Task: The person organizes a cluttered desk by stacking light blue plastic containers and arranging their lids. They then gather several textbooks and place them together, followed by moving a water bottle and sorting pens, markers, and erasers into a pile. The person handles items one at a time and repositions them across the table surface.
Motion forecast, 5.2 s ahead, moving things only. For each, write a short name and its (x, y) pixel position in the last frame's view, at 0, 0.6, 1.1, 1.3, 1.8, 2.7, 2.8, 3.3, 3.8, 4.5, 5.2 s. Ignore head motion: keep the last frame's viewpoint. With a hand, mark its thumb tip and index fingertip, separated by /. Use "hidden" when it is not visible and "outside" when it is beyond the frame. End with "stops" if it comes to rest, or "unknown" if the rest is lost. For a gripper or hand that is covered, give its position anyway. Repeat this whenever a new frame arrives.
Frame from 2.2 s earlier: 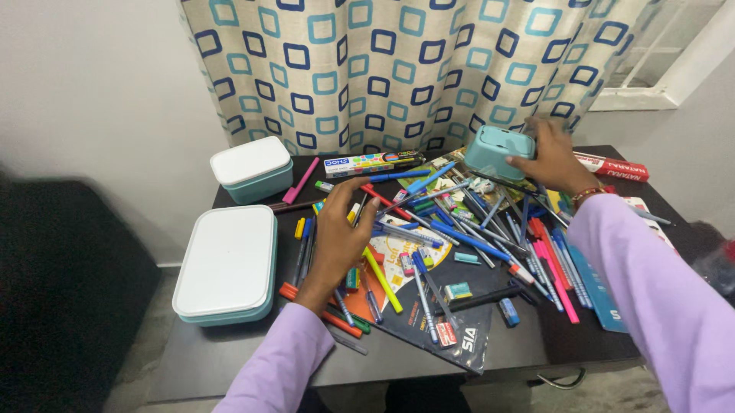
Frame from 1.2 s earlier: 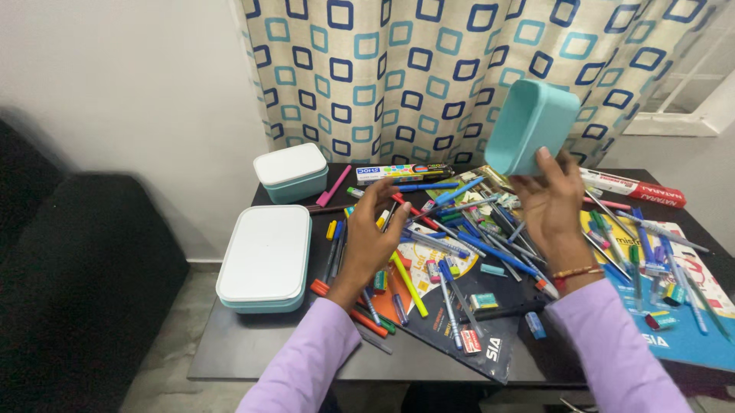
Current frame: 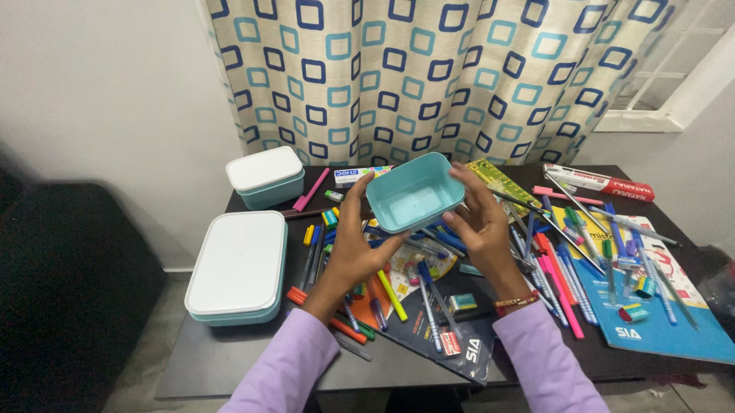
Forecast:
small open light blue plastic container: (415, 194) (429, 179) (594, 115) (642, 116) (633, 141) (605, 157) (607, 159) (596, 165) (611, 164) stops
left hand: (408, 236)/(372, 173) (398, 226)/(357, 166) (391, 218)/(362, 172) (389, 216)/(366, 174) (386, 215)/(370, 181) (381, 214)/(375, 194) stops
right hand: (443, 216)/(453, 171) (465, 203)/(467, 185) (604, 157)/(614, 153) (641, 156)/(649, 151) (649, 168)/(648, 171) (623, 183)/(632, 168) (623, 184)/(629, 168) (618, 190)/(618, 177) (637, 186)/(636, 171) (635, 177)/(624, 168) (636, 179)/(630, 168)

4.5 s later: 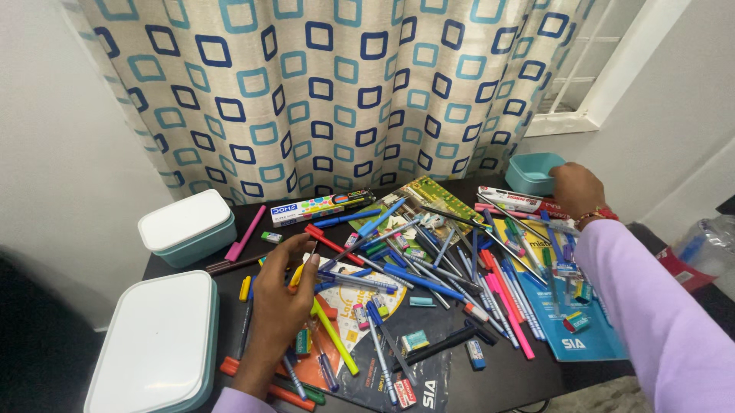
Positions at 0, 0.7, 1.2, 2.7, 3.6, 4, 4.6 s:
orange and navy Physics textbook: (377, 333) (377, 333) (377, 333) (377, 333) (377, 336) (370, 329) (380, 311)
left hand: (314, 259)/(306, 238) (313, 258)/(305, 238) (315, 257)/(307, 236) (316, 298)/(307, 271) (336, 397)/(318, 345) outside/(319, 350) (302, 368)/(284, 329)
right hand: (562, 184)/(551, 176) (563, 186)/(557, 176) (460, 216)/(462, 200) (415, 334)/(419, 313) outside (443, 387)/(444, 371) (447, 328)/(451, 322)

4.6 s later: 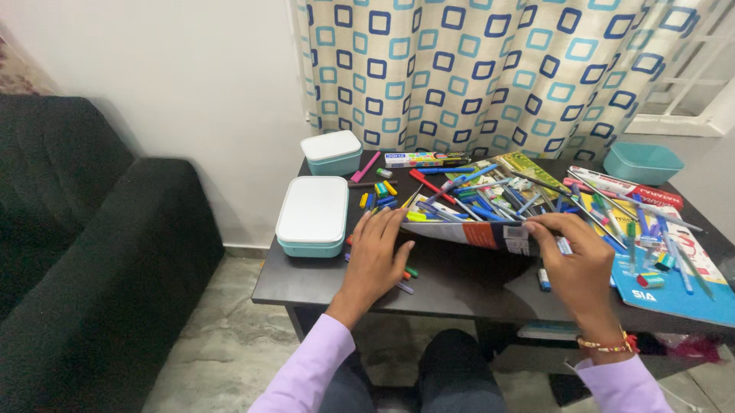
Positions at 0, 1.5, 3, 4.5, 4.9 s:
orange and navy Physics textbook: (469, 229) (507, 214) (421, 209) (435, 226) (436, 228)
left hand: (410, 245)/(403, 211) (431, 193)/(411, 156) (413, 209)/(401, 172) (405, 208)/(391, 191) (407, 209)/(397, 197)
right hand: (531, 225)/(534, 221) (560, 220)/(564, 208) (466, 257)/(476, 220) (480, 224)/(480, 214) (492, 220)/(491, 212)

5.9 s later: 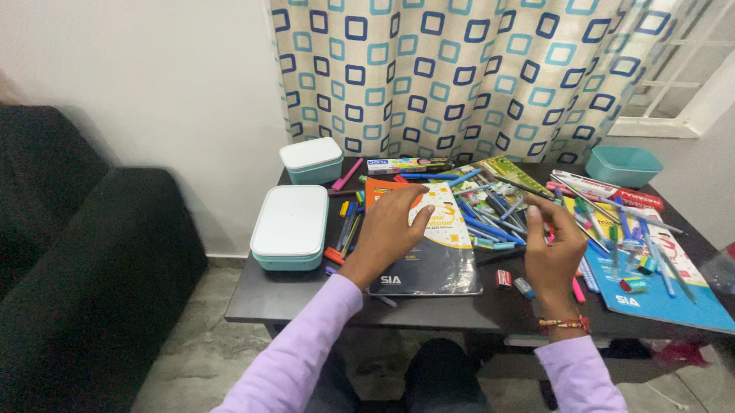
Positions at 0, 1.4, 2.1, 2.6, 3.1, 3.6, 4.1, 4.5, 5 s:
green Jubilee Hills magazine: (494, 185) (490, 183) (488, 185) (494, 175) (508, 164) (521, 144) (537, 97) (504, 104) (433, 177)
left hand: (431, 208)/(424, 192) (465, 167)/(469, 155) (468, 159)/(468, 155) (479, 146)/(482, 140) (489, 135)/(496, 126) (495, 116)/(502, 108) (486, 79)/(492, 65) (444, 108)/(438, 90) (382, 174)/(377, 160)
right hand: (532, 210)/(530, 199) (530, 229)/(533, 219) (532, 227)/(531, 221) (534, 226)/(533, 220) (536, 227)/(535, 220) (535, 226)/(535, 219) (537, 225)/(535, 218) (540, 225)/(539, 218) (548, 222)/(546, 215)

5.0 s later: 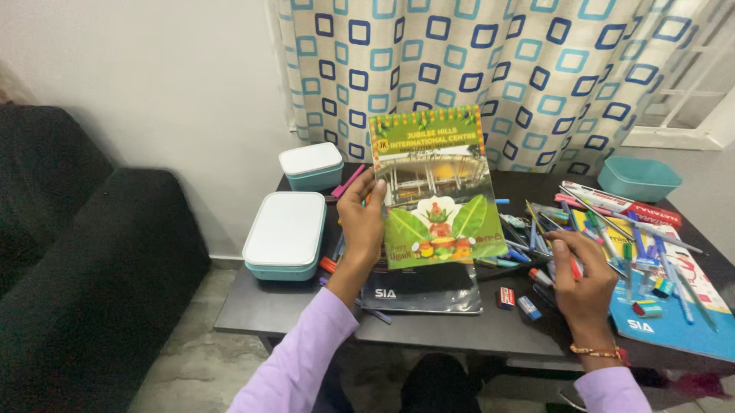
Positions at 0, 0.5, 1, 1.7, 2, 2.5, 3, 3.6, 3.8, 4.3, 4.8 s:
orange and navy Physics textbook: (427, 287) (427, 287) (427, 287) (412, 194) (418, 188) (466, 121) (488, 174) (491, 171) (499, 164) (431, 172) (425, 190)
green Jubilee Hills magazine: (436, 189) (424, 222) (422, 228) (423, 245) (427, 240) (462, 206) (473, 242) (471, 240) (476, 235) (440, 225) (435, 236)
left hand: (383, 185)/(378, 170) (371, 211)/(372, 197) (377, 220)/(367, 204) (390, 231)/(373, 217) (389, 226)/(378, 210) (407, 199)/(397, 166) (412, 238)/(394, 198) (409, 237)/(404, 224) (415, 233)/(408, 221) (407, 206)/(390, 207) (406, 225)/(384, 224)
right hand: (559, 242)/(557, 234) (522, 241)/(533, 215) (467, 241)/(469, 223) (453, 256)/(473, 237) (457, 250)/(478, 234) (490, 223)/(501, 204) (488, 278)/(520, 254) (483, 278)/(514, 254) (485, 274)/(515, 248) (460, 242)/(472, 224) (469, 246)/(495, 226)

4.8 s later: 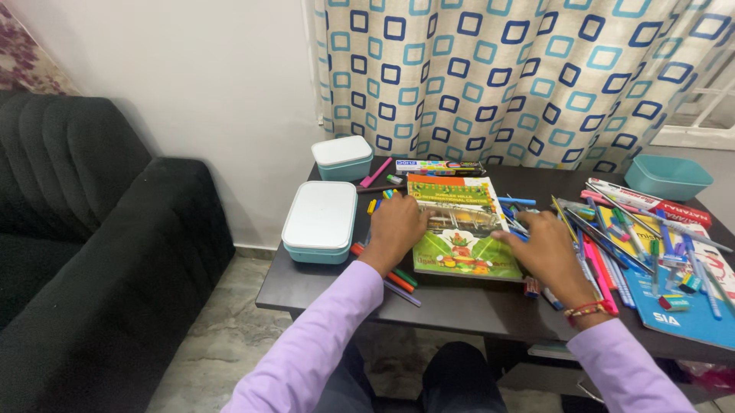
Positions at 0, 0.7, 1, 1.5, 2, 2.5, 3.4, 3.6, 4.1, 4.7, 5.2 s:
pile of pens, markers and erasers: (624, 247) (624, 247) (624, 247) (636, 257) (608, 246) (582, 237) (562, 229) (561, 230) (555, 231) stops
small bunch of blue and grey pens: (710, 282) (710, 282) (710, 282) (710, 282) (710, 282) (710, 282) (685, 252) (688, 253) (687, 255) (690, 255) (681, 246)
left hand: (432, 214)/(410, 213) (523, 238)/(511, 200) (566, 253)/(558, 215) (638, 293)/(641, 252) (618, 283)/(614, 250) (580, 251)/(582, 228) (641, 268)/(617, 255) (651, 269)/(623, 254) (644, 262)/(625, 248) (643, 255)/(624, 245) (647, 240)/(610, 219)
right hand: (494, 235)/(520, 217) (572, 252)/(587, 229) (654, 271)/(670, 253) (671, 276)/(700, 256) (623, 258)/(637, 240) (588, 247)/(595, 226) (661, 275)/(667, 259) (664, 279)/(669, 261) (662, 279)/(667, 263) (663, 279)/(667, 262) (657, 282)/(661, 263)

